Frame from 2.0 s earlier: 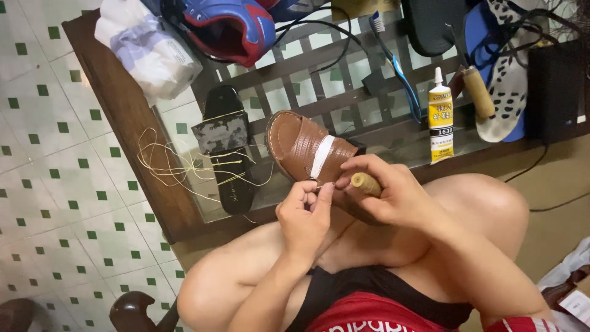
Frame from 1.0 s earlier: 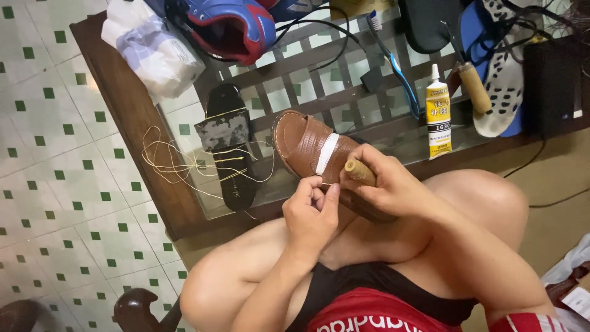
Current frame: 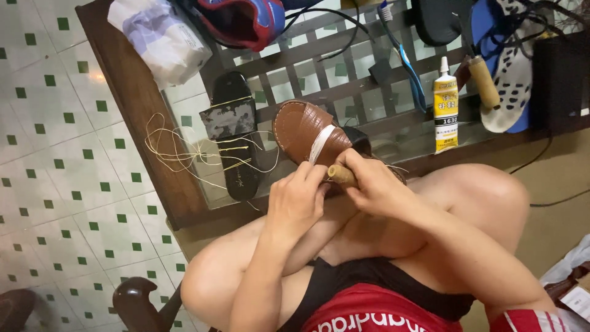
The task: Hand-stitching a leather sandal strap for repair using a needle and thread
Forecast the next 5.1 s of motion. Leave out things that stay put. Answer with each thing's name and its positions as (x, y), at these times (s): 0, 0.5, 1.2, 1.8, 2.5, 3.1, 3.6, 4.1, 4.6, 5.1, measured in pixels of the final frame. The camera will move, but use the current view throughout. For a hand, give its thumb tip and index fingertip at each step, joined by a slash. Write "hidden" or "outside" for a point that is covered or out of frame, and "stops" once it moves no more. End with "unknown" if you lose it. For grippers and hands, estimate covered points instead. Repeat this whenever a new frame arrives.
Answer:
wooden-handled stitching awl: (338, 174) (360, 160) (347, 238) (350, 283) (350, 270) (358, 264) (361, 271) (391, 305) (387, 121) (408, 109)
pale stitching thread: (326, 182) (337, 181) (336, 190) (332, 192) (333, 188) (335, 192) (334, 177) (338, 187) stops
left hand: (329, 187)/(326, 173) (327, 178)/(324, 181) (327, 181)/(320, 187) (326, 183)/(321, 185) (327, 181)/(324, 182) (328, 185)/(327, 180) (329, 187)/(327, 182) (330, 195)/(329, 195) stops
right hand: (348, 189)/(338, 167) (353, 167)/(347, 155) (337, 218)/(349, 219) (338, 266)/(342, 255) (339, 249)/(343, 241) (344, 247)/(345, 237) (346, 253)/(349, 243) (383, 286)/(379, 279) (403, 134)/(372, 123) (363, 179)/(349, 172)

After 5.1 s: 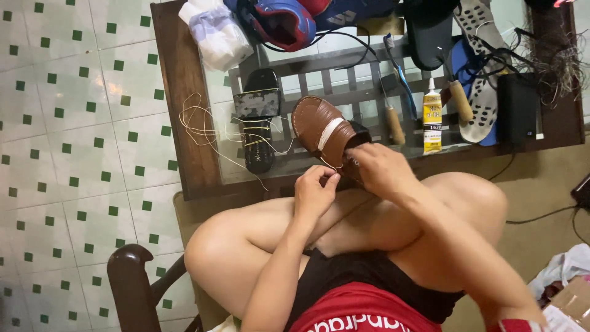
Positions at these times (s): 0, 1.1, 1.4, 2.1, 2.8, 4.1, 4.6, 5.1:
right hand: (362, 163)/(352, 156) (359, 169)/(356, 171) (361, 171)/(358, 176) (363, 170)/(365, 178) (353, 174)/(356, 182) (352, 169)/(361, 184) (350, 175)/(365, 173) (351, 176)/(354, 173)

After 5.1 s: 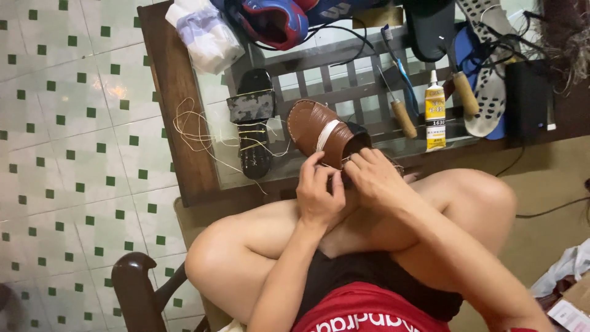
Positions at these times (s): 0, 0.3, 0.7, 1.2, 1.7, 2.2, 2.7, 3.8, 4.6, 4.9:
brown leather sandal with white stripe: (341, 144) (341, 139) (341, 123) (341, 123) (341, 123) (334, 130) (341, 121) (346, 120) (346, 123) (346, 128)
pale stitching thread: (338, 170) (336, 164) (344, 145) (350, 139) (340, 142) (345, 146) (358, 128) (361, 127) (359, 133) (358, 143)
left hand: (338, 171)/(335, 174) (327, 169)/(325, 172) (334, 153)/(332, 156) (333, 139)/(333, 135) (338, 135)/(337, 134) (335, 157)/(332, 155) (356, 121)/(353, 128) (356, 131)/(361, 118) (353, 131)/(355, 123) (356, 136)/(351, 133)
right hand: (351, 177)/(354, 174) (350, 167)/(353, 167) (380, 144)/(388, 136) (411, 128)/(408, 119) (341, 146)/(343, 144) (347, 135)/(350, 142) (361, 134)/(374, 142) (364, 137)/(372, 140) (361, 136)/(363, 142) (358, 140)/(357, 145)

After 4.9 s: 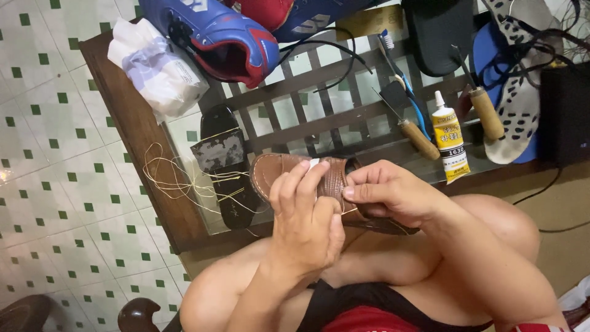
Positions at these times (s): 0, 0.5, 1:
brown leather sandal with white stripe: (332, 186) (326, 178) (322, 179)
pale stitching thread: (348, 210) (338, 196) (335, 199)
left hand: (341, 214)/(336, 203) (327, 194)/(326, 198) (327, 198)/(323, 202)
right hand: (350, 196)/(349, 203) (334, 179)/(346, 194) (335, 186)/(330, 196)

